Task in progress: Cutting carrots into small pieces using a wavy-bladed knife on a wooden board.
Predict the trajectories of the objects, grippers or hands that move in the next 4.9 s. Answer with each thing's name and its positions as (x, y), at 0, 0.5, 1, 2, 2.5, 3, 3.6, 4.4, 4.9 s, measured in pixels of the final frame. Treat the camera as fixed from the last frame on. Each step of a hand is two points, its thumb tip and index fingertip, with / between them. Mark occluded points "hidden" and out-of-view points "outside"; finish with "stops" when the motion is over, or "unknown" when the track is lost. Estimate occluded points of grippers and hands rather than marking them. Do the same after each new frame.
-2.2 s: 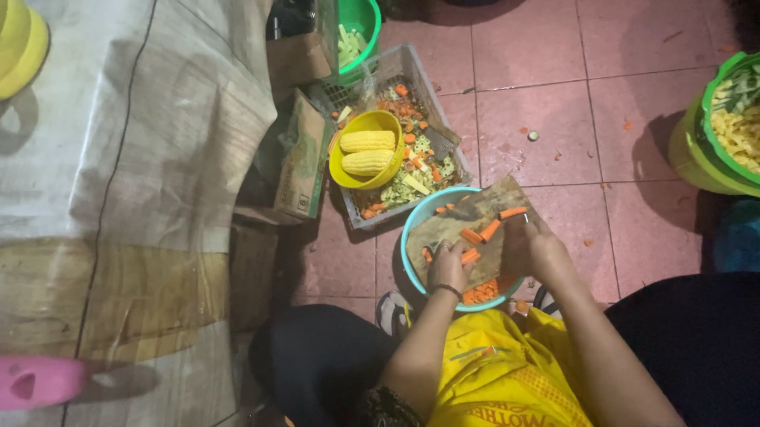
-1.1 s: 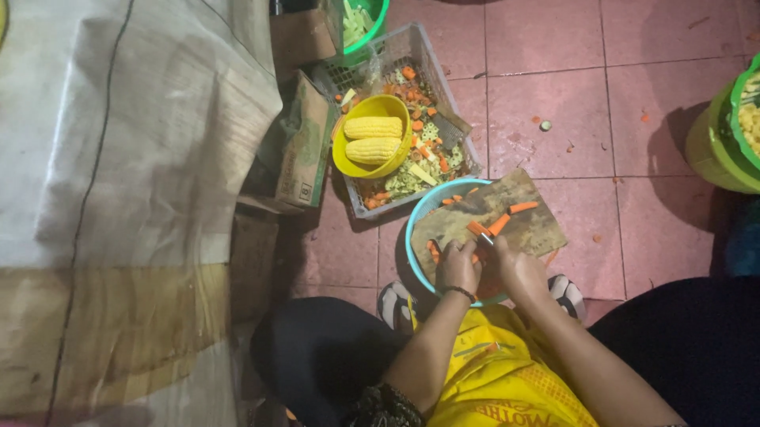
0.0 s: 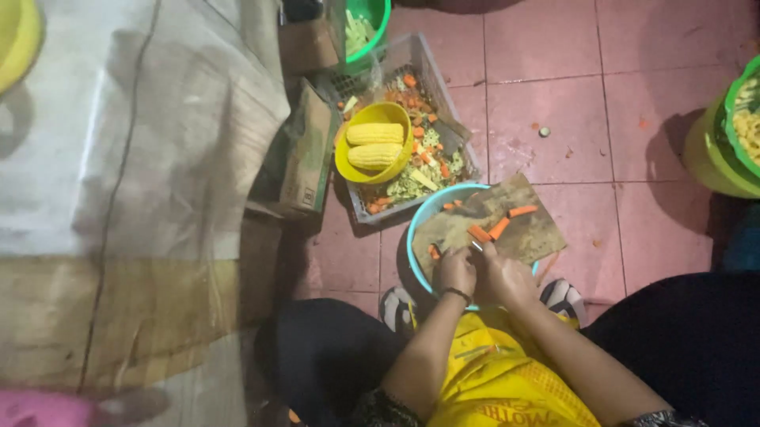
wavy-bladed knife: (476, 250) (474, 250) (474, 252) (499, 247) (508, 244) (504, 246) (494, 249) (487, 250) (476, 248)
carrot stick: (479, 234) (479, 234) (479, 234) (480, 234) (477, 232) (482, 240) (477, 256) hidden hidden
left hand: (468, 263)/(471, 257) (471, 257)/(470, 251) (469, 262)/(467, 256) (479, 256)/(487, 238) (465, 236)/(462, 213) (484, 249)/(482, 240) (479, 264)/(474, 249) (480, 260)/(476, 250) (475, 250)/(473, 247)
right hand: (488, 265)/(491, 249) (480, 270)/(489, 253) (483, 261)/(485, 253) (498, 255)/(510, 251) (518, 258)/(520, 238) (508, 257)/(520, 251) (499, 259)/(508, 252) (499, 262)/(503, 254) (487, 260)/(490, 248)

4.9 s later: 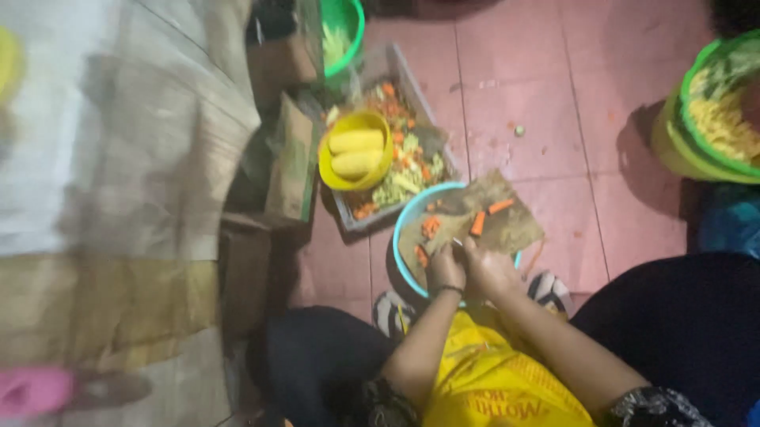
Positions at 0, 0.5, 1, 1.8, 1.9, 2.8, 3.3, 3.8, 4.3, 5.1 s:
wavy-bladed knife: (458, 248) (461, 254) (453, 255) (471, 244) (469, 244) (471, 243) (458, 252) (459, 247) (458, 247) (482, 240)
thick carrot stick: (479, 223) (479, 223) (479, 223) (479, 223) (479, 223) (479, 223) (479, 223) (479, 223) (479, 223) (465, 216)
left hand: (458, 250)/(456, 247) (454, 261)/(451, 259) (454, 252)/(450, 251) (463, 262)/(459, 249) (464, 260)/(459, 248) (460, 263)/(460, 255) (457, 256)/(458, 254) (451, 253)/(455, 246) (454, 252)/(454, 246) (464, 218)/(460, 210)
right hand: (470, 259)/(471, 247) (465, 267)/(473, 254) (463, 271)/(465, 250) (485, 252)/(486, 246) (484, 254)/(483, 245) (474, 255)/(482, 244) (465, 268)/(470, 252) (466, 259)/(471, 246) (459, 266)/(467, 248) (497, 249)/(502, 240)

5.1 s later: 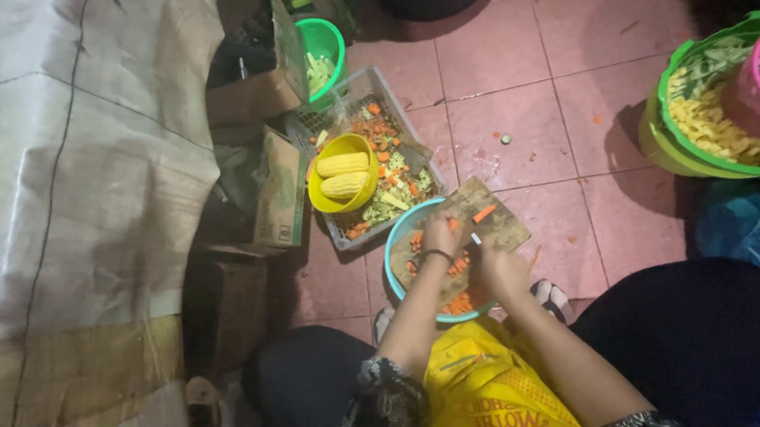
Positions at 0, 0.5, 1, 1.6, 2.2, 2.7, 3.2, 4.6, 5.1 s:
wavy-bladed knife: (474, 247) (474, 247) (464, 243) (455, 247) (472, 238) (460, 248) (455, 243) (456, 249) (461, 249)
thick carrot stick: (454, 224) (457, 250) (445, 253) (444, 256) hidden hidden hidden hidden hidden
left hand: (455, 225)/(450, 217) (461, 256)/(457, 246) (460, 253)/(456, 252) (458, 256)/(456, 253) (467, 261)/(465, 263) (454, 260)/(452, 255) (452, 250)/(451, 245) (455, 252)/(454, 248) (452, 260)/(455, 256)
right hand: (489, 255)/(494, 245) (488, 250)/(489, 251) (483, 258)/(484, 253) (477, 261)/(475, 254) (476, 254)/(484, 254) (475, 262)/(477, 254) (468, 259)/(472, 250) (470, 259)/(470, 248) (466, 265)/(475, 248)

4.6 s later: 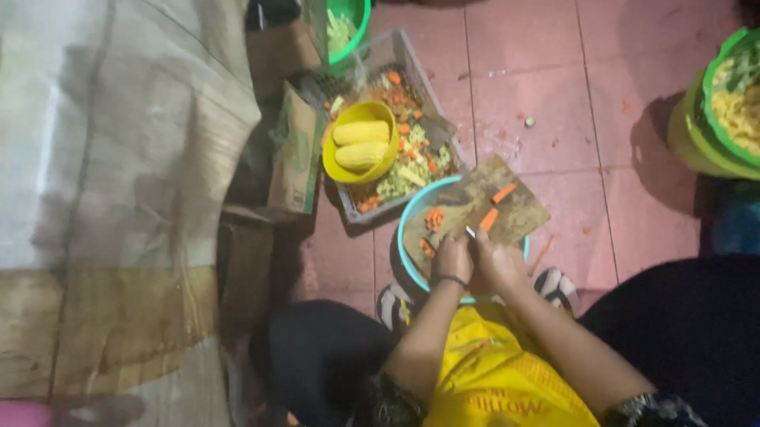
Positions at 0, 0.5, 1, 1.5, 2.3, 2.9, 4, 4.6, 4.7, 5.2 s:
wavy-bladed knife: (470, 237) (475, 239) (474, 243) (485, 229) (472, 251) (495, 225) (470, 237) (502, 231) (498, 232) (479, 236)
split carrot strip: (488, 219) (488, 219) (488, 219) (488, 219) (475, 219) (480, 252) hidden (470, 258) (470, 251) hidden
left hand: (469, 240)/(468, 237) (464, 249)/(468, 245) (464, 251)/(465, 253) (466, 244)/(460, 241) (469, 236)/(467, 217) (475, 245)/(473, 243) (467, 241)/(469, 235) (463, 260)/(472, 245) (465, 257)/(465, 246) (470, 247)/(471, 238)
right hand: (483, 248)/(485, 238) (479, 255)/(489, 238) (477, 257)/(489, 247) (488, 240)/(499, 226) (479, 263)/(485, 255) (494, 232)/(508, 227) (479, 245)/(482, 244) (505, 241)/(512, 229) (500, 243)/(507, 237) (480, 253)/(489, 243)

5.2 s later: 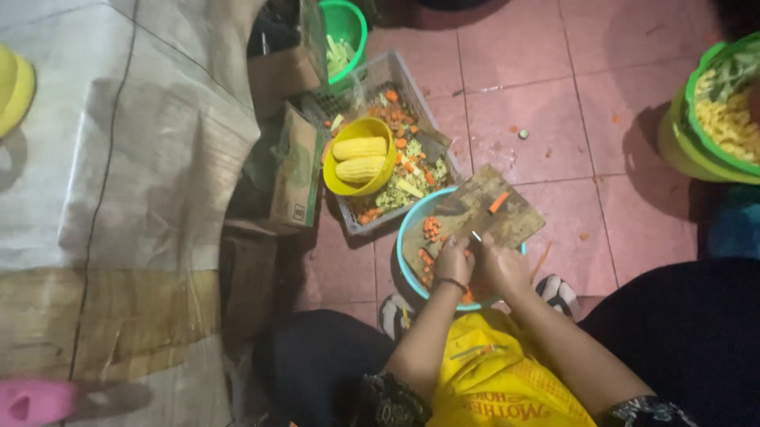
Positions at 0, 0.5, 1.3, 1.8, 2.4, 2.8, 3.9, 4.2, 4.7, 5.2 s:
wavy-bladed knife: (476, 242) (474, 246) (475, 248) (538, 225) (471, 243) (466, 260) (479, 238) (476, 235) (487, 233) (509, 234)
slender carrot stick: (499, 203) (499, 203) (499, 203) (494, 218) (437, 224) (452, 235) (466, 245) (470, 246) (475, 250) (475, 252)
left hand: (469, 253)/(469, 244) (465, 256)/(466, 254) (465, 251)/(465, 252) (497, 230)/(490, 215) (434, 223)/(428, 213) (448, 231)/(444, 223) (473, 246)/(472, 241) (471, 244)/(473, 239) (472, 245)/(465, 236) (468, 252)/(470, 246)
right hand: (478, 258)/(486, 248) (483, 255)/(488, 247) (482, 272)/(477, 255) (540, 227)/(552, 227) (479, 253)/(487, 249) (490, 261)/(490, 258) (484, 245)/(494, 240) (482, 241)/(492, 239) (490, 245)/(494, 229) (513, 244)/(516, 224)

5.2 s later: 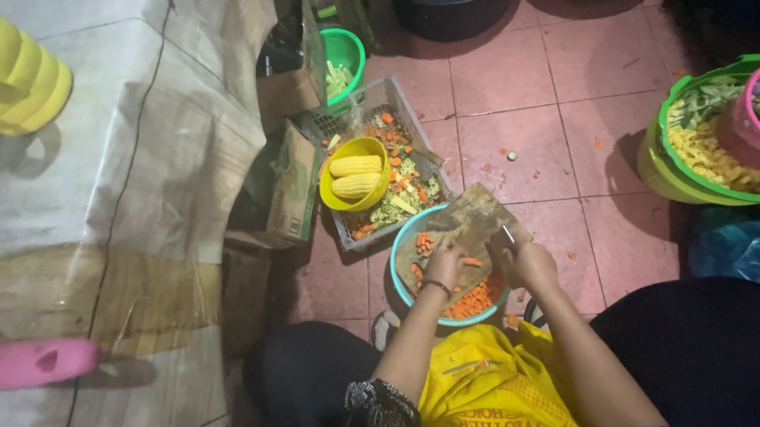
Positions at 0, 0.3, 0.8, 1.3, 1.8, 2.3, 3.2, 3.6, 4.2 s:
wavy-bladed knife: (502, 242) (485, 248) (475, 247) (476, 247) (471, 247) (467, 251) (548, 215) (535, 230) (613, 209)
wooden cutting board: (463, 241) (463, 241) (463, 241) (463, 241) (463, 241) (463, 241) (489, 216) (499, 215) (550, 205)
left hand: (463, 261)/(464, 255) (469, 262)/(468, 257) (467, 258)/(469, 255) (468, 259)/(468, 257) (465, 260)/(468, 256) (462, 256)/(462, 254) (409, 253)/(395, 251) (479, 256)/(467, 224) (453, 245)/(446, 225)
right hand: (506, 252)/(508, 233) (493, 255)/(494, 241) (485, 253)/(489, 249) (487, 254)/(490, 248) (478, 259)/(484, 249) (474, 263)/(482, 258) (553, 215)/(559, 211) (534, 233)/(542, 229) (617, 213)/(628, 217)

